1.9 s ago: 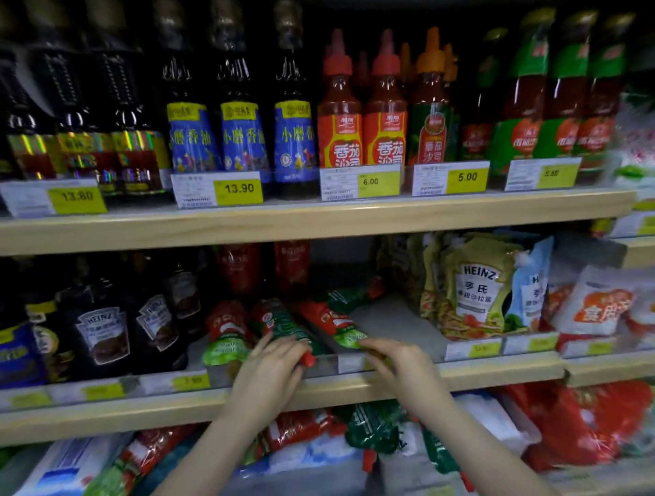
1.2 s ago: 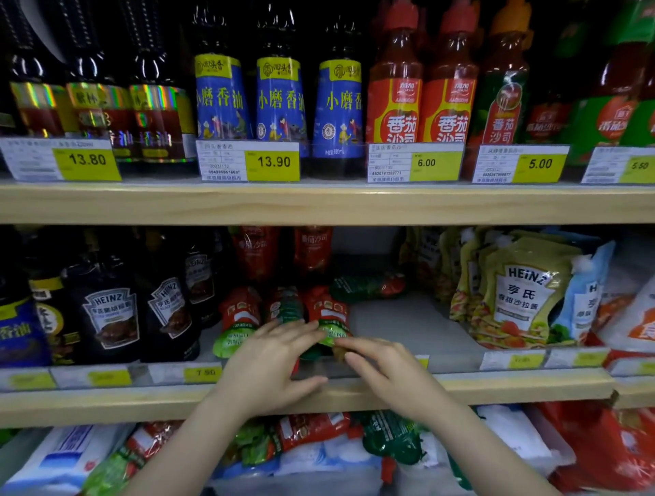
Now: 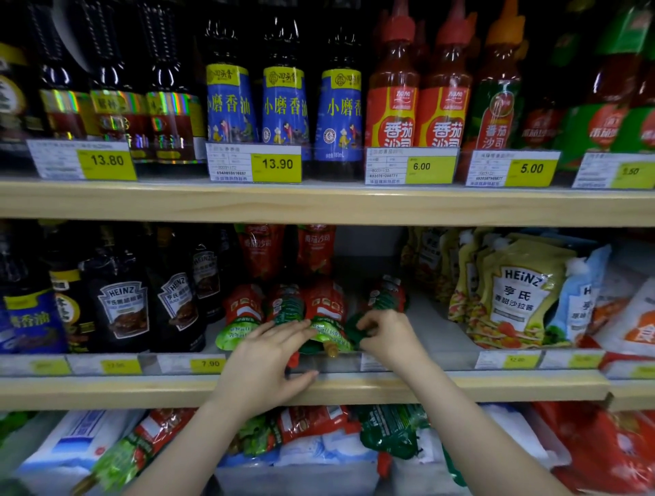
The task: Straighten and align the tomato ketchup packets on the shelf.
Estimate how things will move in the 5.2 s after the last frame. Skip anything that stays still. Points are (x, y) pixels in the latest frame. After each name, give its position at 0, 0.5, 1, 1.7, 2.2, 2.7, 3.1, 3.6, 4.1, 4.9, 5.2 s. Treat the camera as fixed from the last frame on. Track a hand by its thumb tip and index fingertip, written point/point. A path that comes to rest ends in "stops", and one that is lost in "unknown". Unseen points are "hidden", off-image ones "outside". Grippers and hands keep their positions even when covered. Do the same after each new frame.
dark green ketchup pouch with red cap: (381, 305) (379, 309) (404, 309) (448, 321) (436, 294) (432, 297) (431, 282) (431, 278) (426, 289) stops
dark green ketchup pouch with red cap: (286, 307) (286, 307) (286, 307) (286, 307) (286, 307) (286, 307) (286, 307) (286, 307) (286, 307) (287, 335) (298, 320)
left hand: (316, 377)/(316, 333) (341, 362)/(335, 348) (390, 358)/(393, 321) (433, 341)/(421, 310) (414, 340)/(405, 305) (352, 362)/(330, 359) (353, 361)/(332, 359) (335, 363)/(325, 340) (252, 376)/(258, 328) (268, 351)/(273, 328) (300, 344)/(299, 301)
right hand: (361, 340)/(356, 324) (370, 341)/(381, 329) (418, 334)/(418, 326) (464, 305)/(462, 294) (432, 312)/(447, 292) (408, 324)/(447, 301) (414, 303)/(446, 290) (405, 323)/(439, 294) (271, 374)/(263, 346) (285, 369)/(280, 343) (298, 314)/(290, 300)

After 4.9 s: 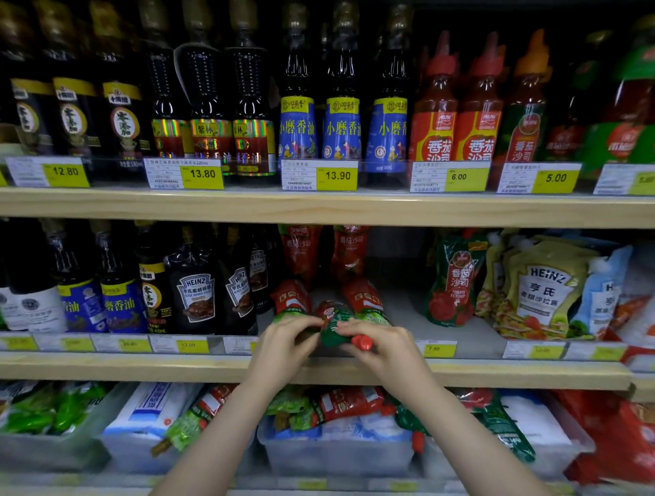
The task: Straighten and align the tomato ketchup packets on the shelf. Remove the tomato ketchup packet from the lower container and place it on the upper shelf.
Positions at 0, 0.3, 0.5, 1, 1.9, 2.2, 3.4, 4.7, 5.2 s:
dark green ketchup pouch with red cap: (335, 322) (348, 308) (383, 290) (426, 359) (482, 314) (471, 316) (406, 286) (399, 268) (399, 268)
red ketchup pouch with green top: (363, 301) (363, 301) (363, 301) (363, 301) (363, 301) (358, 302) (329, 303) (322, 301) (302, 312)
left hand: (318, 335)/(322, 316) (348, 329)/(347, 292) (375, 323)/(369, 295) (429, 408)/(417, 371) (407, 347)/(410, 302) (378, 337)/(378, 319) (343, 341)/(329, 330) (300, 359)/(292, 318) (300, 348)/(295, 308)
right hand: (340, 347)/(335, 325) (358, 297)/(353, 286) (411, 254)/(411, 254) (452, 300)/(442, 303) (473, 326)/(482, 304) (460, 329)/(470, 303) (395, 313)/(419, 295) (322, 335)/(314, 313) (344, 338)/(335, 325)

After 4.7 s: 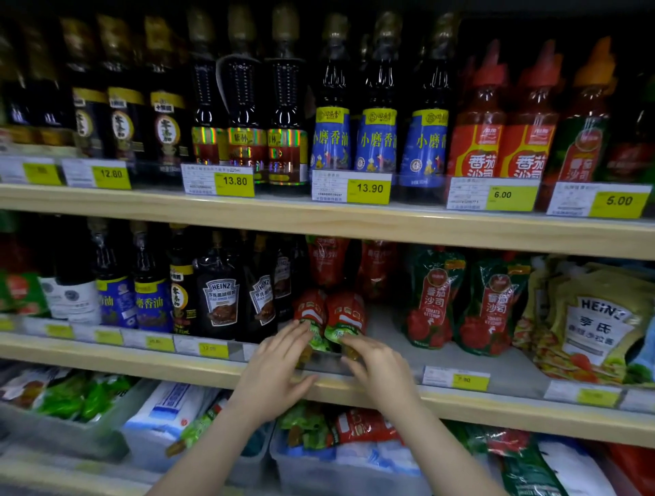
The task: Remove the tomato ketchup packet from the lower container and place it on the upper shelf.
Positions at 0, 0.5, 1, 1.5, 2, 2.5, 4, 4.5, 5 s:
red ketchup pouch with green top: (345, 317) (330, 327) (354, 321) (361, 315) (360, 308) (368, 307) (374, 290) stops
red ketchup pouch with green top: (310, 312) (310, 312) (310, 312) (310, 312) (310, 312) (315, 315) (323, 321) (343, 311) (348, 292)
left hand: (319, 374)/(313, 330) (318, 363)/(317, 321) (371, 345)/(375, 326) (371, 332)/(366, 329) (359, 323)/(359, 320) (314, 359)/(314, 332) (318, 301)/(304, 301) (343, 333)/(332, 297) (354, 314)/(341, 286)
right hand: (342, 352)/(336, 327) (365, 359)/(356, 343) (376, 320)/(377, 308) (393, 294)/(388, 288) (389, 274)/(384, 278) (367, 335)/(394, 314) (394, 360)/(391, 359) (394, 359)/(391, 358) (370, 337)/(380, 322)

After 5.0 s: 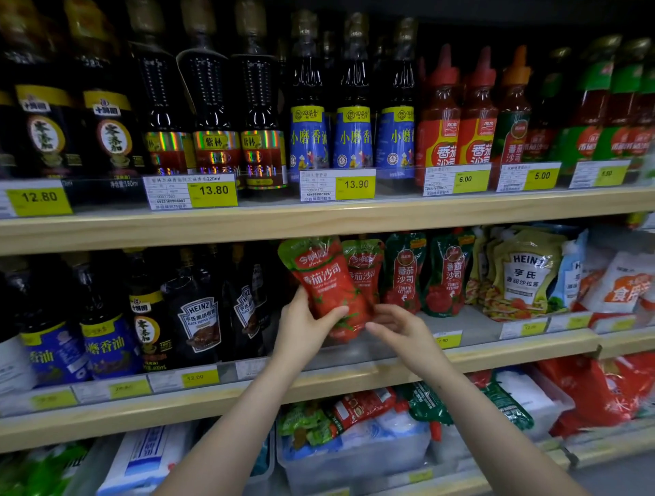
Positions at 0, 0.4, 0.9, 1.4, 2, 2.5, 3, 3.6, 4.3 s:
red ketchup pouch with green top: (327, 286) (357, 332) (356, 360) (344, 364) (348, 364) (356, 367) (326, 305) (313, 297) (306, 280)
left hand: (348, 306)/(328, 282) (386, 347)/(365, 340) (386, 368)/(370, 360) (367, 367)/(360, 362) (376, 370)/(364, 363) (382, 377)/(366, 362) (350, 328)/(330, 303) (326, 320)/(305, 292) (322, 301)/(288, 285)
right hand: (366, 324)/(368, 308) (409, 357)/(412, 377) (406, 385)/(405, 387) (384, 392)/(386, 387) (394, 393)/(394, 387) (403, 394)/(397, 393) (397, 337)/(391, 328) (398, 340)/(396, 332) (401, 348)/(403, 335)

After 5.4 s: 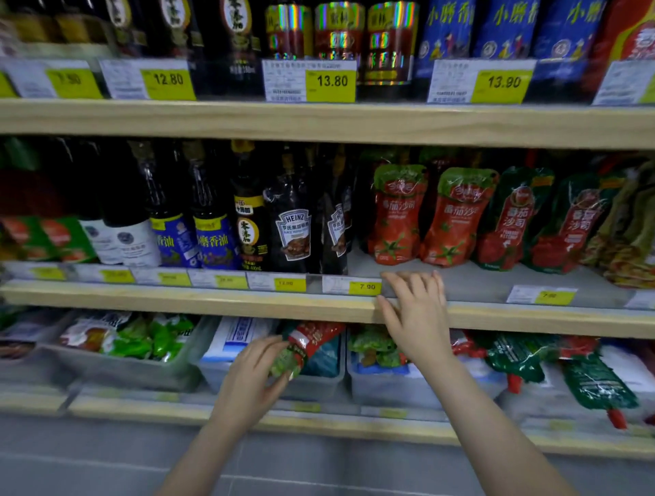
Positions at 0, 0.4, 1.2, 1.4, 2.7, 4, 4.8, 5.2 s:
red ketchup pouch with green top: (303, 345) (306, 345) (342, 347) (373, 334) (427, 270) (401, 221) (397, 216) (394, 214)
left hand: (293, 367)/(287, 344) (279, 380)/(280, 355) (341, 297)/(338, 289) (370, 278)/(367, 269) (427, 327)/(413, 291) (326, 284)/(314, 269) stops
right hand: (382, 295)/(386, 276) (383, 294)/(386, 276) (364, 329)/(362, 296) (380, 304)/(383, 320) (408, 297)/(418, 269) (394, 248)/(422, 232) (399, 254)/(393, 238) (401, 259)/(396, 242)

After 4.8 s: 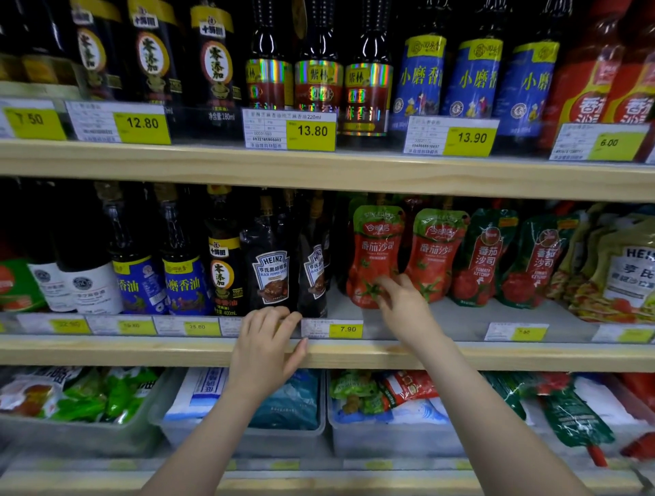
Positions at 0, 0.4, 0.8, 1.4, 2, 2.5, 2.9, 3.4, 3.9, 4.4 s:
red ketchup pouch with green top: (350, 385) (350, 385) (352, 382) (354, 379) (373, 390) (385, 393) (417, 418) (448, 401) (454, 375) (491, 344)
left hand: (303, 332)/(293, 313) (305, 333)/(294, 316) (383, 416)/(385, 391) (376, 426)/(376, 396) (381, 464)/(389, 411) (394, 445)/(390, 423) (420, 380)/(412, 370) (463, 460)/(443, 410) (474, 430)/(458, 394) (482, 398)/(459, 346)
right hand: (379, 294)/(372, 277) (381, 300)/(375, 282) (507, 346)/(504, 319) (504, 344)/(503, 320) (474, 388)/(477, 348) (419, 456)/(416, 404) (419, 412)/(417, 392) (466, 341)/(463, 356) (483, 376)/(463, 382) (465, 365)/(490, 337)

